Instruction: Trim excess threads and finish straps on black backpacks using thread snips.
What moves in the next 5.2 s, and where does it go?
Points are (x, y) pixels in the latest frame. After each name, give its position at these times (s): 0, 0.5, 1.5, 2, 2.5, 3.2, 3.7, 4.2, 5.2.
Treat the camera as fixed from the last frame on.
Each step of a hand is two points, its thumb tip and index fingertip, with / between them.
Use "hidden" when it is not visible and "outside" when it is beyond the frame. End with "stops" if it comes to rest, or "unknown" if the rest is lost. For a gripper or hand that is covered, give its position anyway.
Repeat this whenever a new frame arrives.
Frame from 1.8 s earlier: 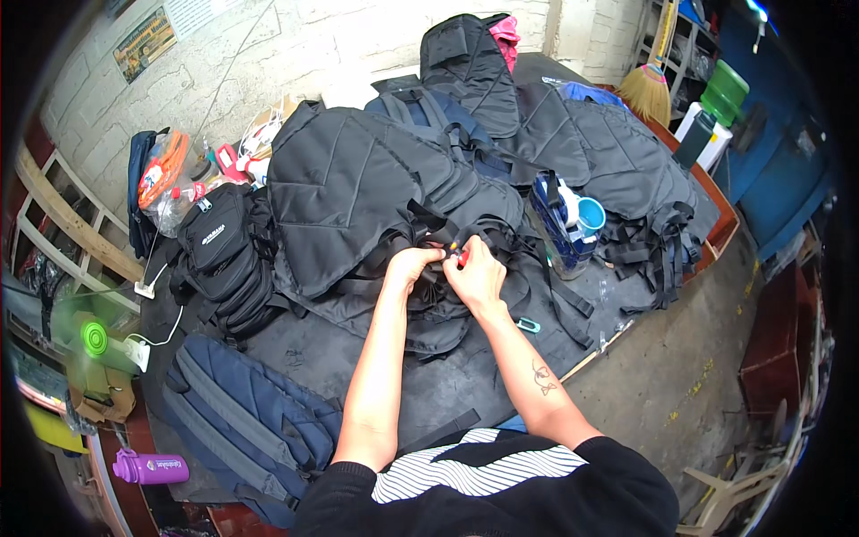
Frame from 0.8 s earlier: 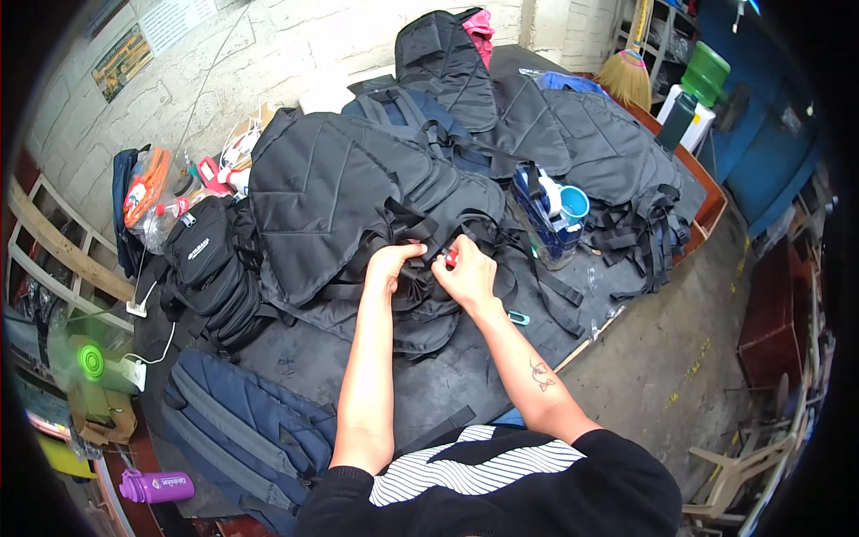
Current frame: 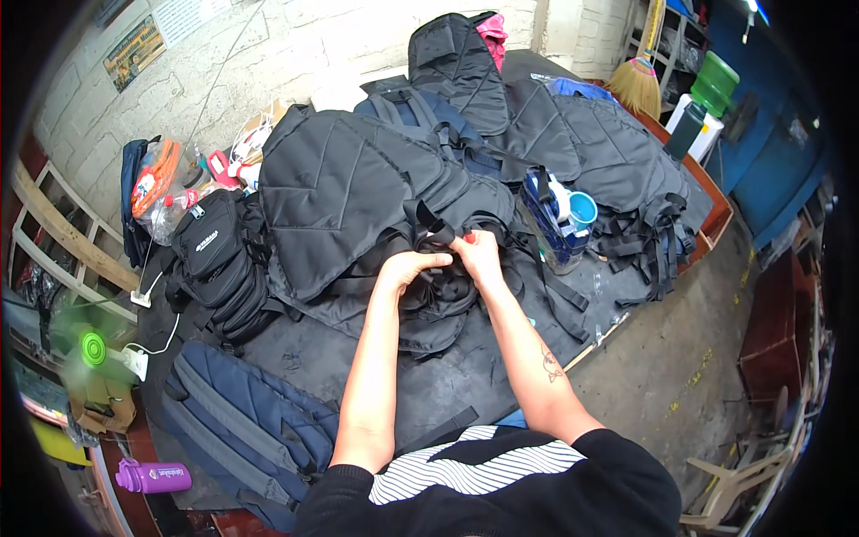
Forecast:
red lighter: (470, 239) (456, 254) (457, 250) (451, 246) (452, 245) (444, 249) (446, 241) (440, 261) (454, 252)
bundle of black backpack straps: (436, 273) (423, 271) (424, 269) (426, 266) (424, 267) (417, 268) (417, 262) (415, 265) (427, 261)
left hand: (442, 257)/(441, 255) (420, 234)/(423, 238) (431, 240)/(431, 242) (429, 232)/(432, 238) (429, 236)/(431, 240) (420, 232)/(426, 237) (419, 227)/(422, 231) (413, 229)/(416, 233) (425, 233)/(427, 233)
right hand: (446, 235)/(454, 247) (445, 251)/(458, 251) (445, 246)/(461, 246) (441, 240)/(455, 239) (443, 241)/(456, 240) (425, 249)/(447, 238) (434, 236)/(449, 234) (424, 259)/(440, 252) (440, 256)/(449, 254)

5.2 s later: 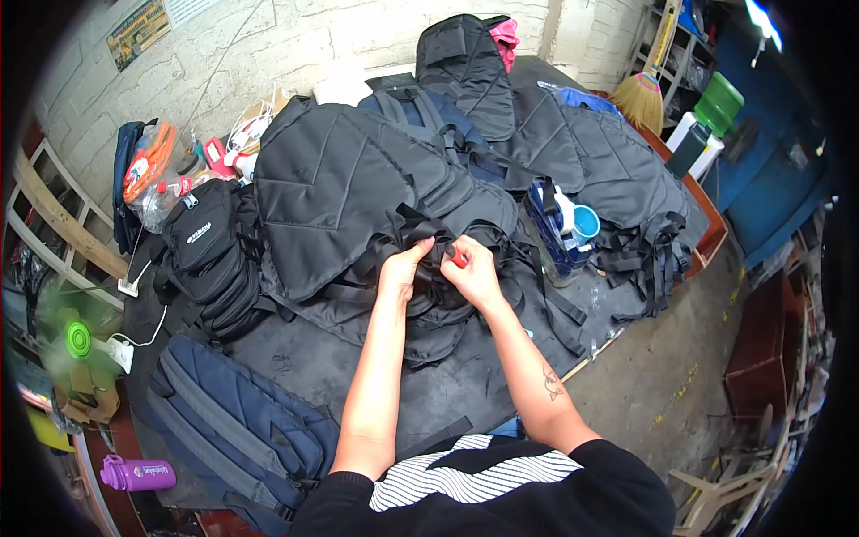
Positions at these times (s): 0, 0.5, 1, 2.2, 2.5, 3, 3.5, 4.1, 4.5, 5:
red lighter: (459, 259) (462, 259) (455, 258) (460, 248) (459, 249) (477, 261) (547, 317) stops
teal thread snips: (529, 334) (529, 334) (529, 334) (529, 334) (529, 334) (529, 334) (503, 330) (501, 294) (485, 279) (500, 346)
bundle of black backpack straps: (431, 267) (435, 271) (433, 270) (436, 268) (435, 268) (436, 268) (438, 286) (453, 291) (451, 288) (443, 282)
left hand: (430, 238)/(432, 238) (434, 236)/(431, 233) (431, 236)/(429, 233) (431, 225)/(429, 242) (431, 224)/(427, 233) (427, 225)/(432, 230) (423, 240)/(432, 250) (444, 250)/(446, 253) (441, 251)/(446, 257) (430, 250)/(429, 244)
right hand: (445, 263)/(454, 261) (446, 253)/(462, 251) (447, 253)/(460, 250) (446, 243)/(459, 241) (446, 242)/(460, 241) (455, 251)/(472, 249) (507, 338)/(513, 316) (494, 292)/(503, 274) (482, 281)/(487, 269) (495, 341)/(503, 328)

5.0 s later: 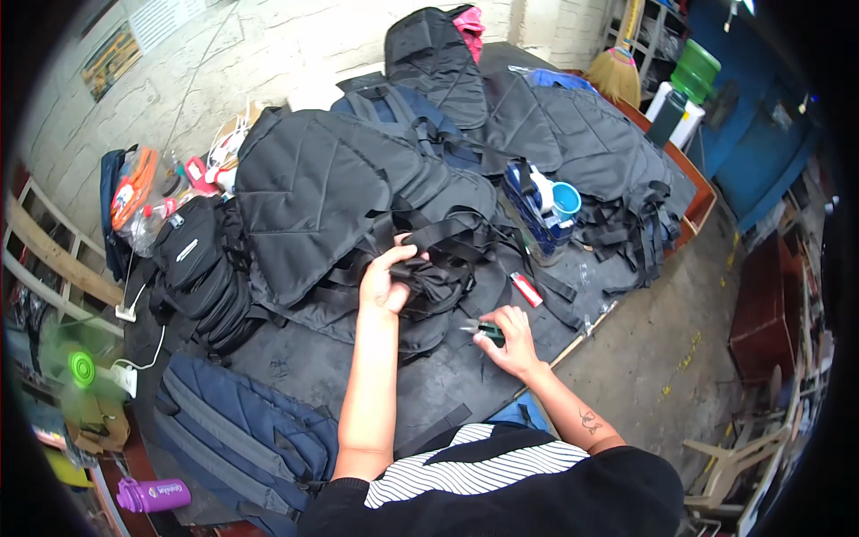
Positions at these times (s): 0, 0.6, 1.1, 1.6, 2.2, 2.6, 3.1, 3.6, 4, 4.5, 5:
red lighter: (526, 289) hidden hidden (446, 239) (447, 233) (463, 224) (475, 228) (453, 246) (450, 247) (454, 249) (468, 230)
left hand: (410, 243)/(409, 237) (425, 232)/(418, 227) (428, 229)/(421, 226) (429, 232)/(422, 229) (427, 236)/(423, 232) (426, 232)/(427, 235) (438, 236)/(436, 233) (433, 236)/(430, 233) (434, 237)/(431, 234) (434, 238)/(432, 236) (420, 238)/(422, 221)
right hand: (487, 327)/(493, 314) (479, 248)/(482, 238) (443, 226)/(454, 224) (439, 237)/(453, 230) (439, 226)/(454, 221) (440, 222)/(452, 231) (455, 226)/(463, 223) (444, 241)/(461, 236) (443, 242)/(460, 236) (445, 240)/(463, 235) (449, 233)/(465, 209)

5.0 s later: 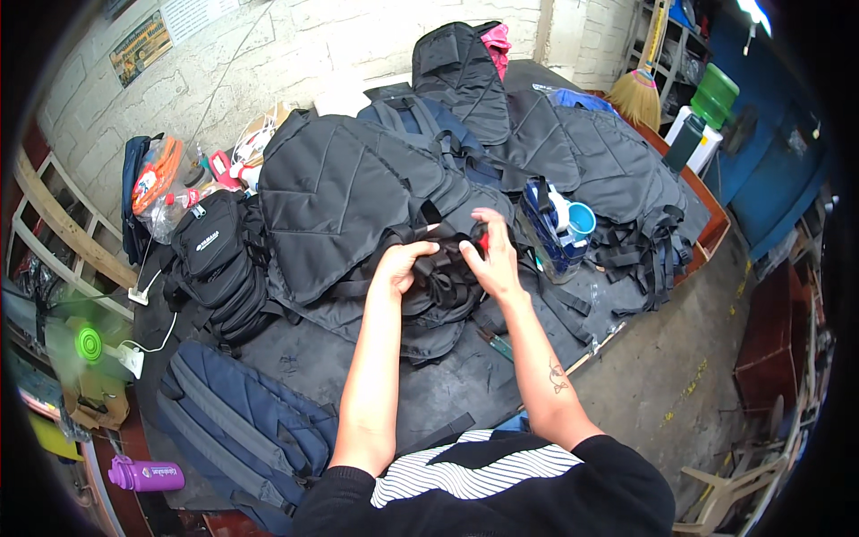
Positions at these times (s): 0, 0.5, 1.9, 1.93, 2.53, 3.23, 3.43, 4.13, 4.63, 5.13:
red lighter: (485, 242) hidden (459, 258) (460, 258) (458, 260) hidden hidden (455, 259) (457, 258) (461, 263)
left hand: (436, 247)/(440, 231) (426, 250)/(434, 226) (438, 237)/(440, 240) (438, 237)/(441, 240) (437, 238)/(436, 243) (450, 247)/(450, 246) (441, 242)/(444, 249) (429, 233)/(433, 247) (435, 234)/(438, 240) (438, 251)/(438, 249)
right hand: (465, 244)/(481, 222) (459, 248)/(469, 248) (451, 254)/(467, 247) (452, 254)/(467, 248) (452, 257)/(467, 251) (460, 240)/(465, 252) (456, 234)/(457, 245) (447, 257)/(463, 251) stops

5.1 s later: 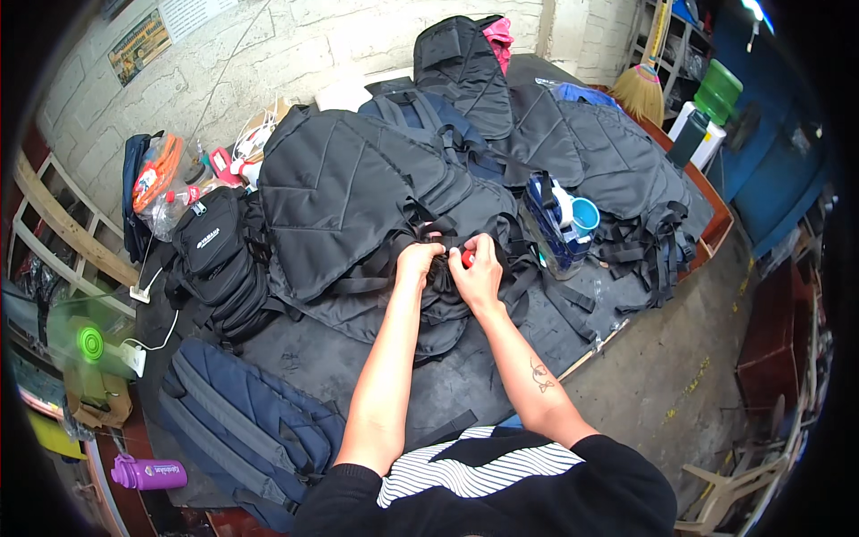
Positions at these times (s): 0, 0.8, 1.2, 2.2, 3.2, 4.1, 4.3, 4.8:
red lighter: (467, 258) (484, 248) (466, 247) (467, 250) (453, 252) stops
left hand: (444, 246)/(444, 243) (427, 235)/(442, 226) (436, 234)/(446, 222) (434, 232)/(440, 235) (432, 237)/(435, 238) (442, 243)/(444, 244) stops
right hand: (459, 249)/(475, 246) (469, 249)/(482, 259) (442, 259)/(459, 249) (449, 246)/(469, 241) (446, 249)/(458, 242) (450, 250)/(464, 244) stops

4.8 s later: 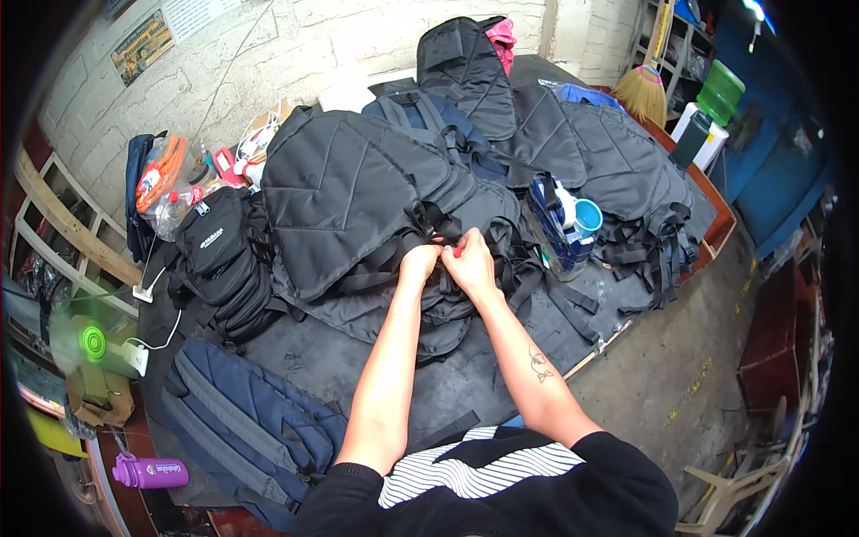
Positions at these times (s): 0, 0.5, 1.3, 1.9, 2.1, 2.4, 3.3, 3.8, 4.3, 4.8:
red lighter: (458, 251) (457, 252) (468, 261) (459, 249) (457, 248) (454, 250) (498, 228) (476, 233) (464, 236) (479, 234)
left hand: (442, 246)/(442, 242) (442, 246)/(441, 244) (451, 249)/(450, 246) (431, 227)/(438, 228) (431, 229)/(437, 230) (431, 231)/(436, 232) (420, 228)/(437, 229) (420, 244)/(427, 235) (435, 229)/(435, 240) (428, 232)/(435, 239)
right hand: (449, 248)/(466, 243) (450, 247)/(466, 242) (458, 221)/(463, 226) (444, 243)/(457, 240) (442, 243)/(455, 242) (443, 249)/(453, 245) (489, 227)/(496, 229) (456, 234)/(460, 238) (444, 241)/(449, 242) (467, 237)/(478, 226)

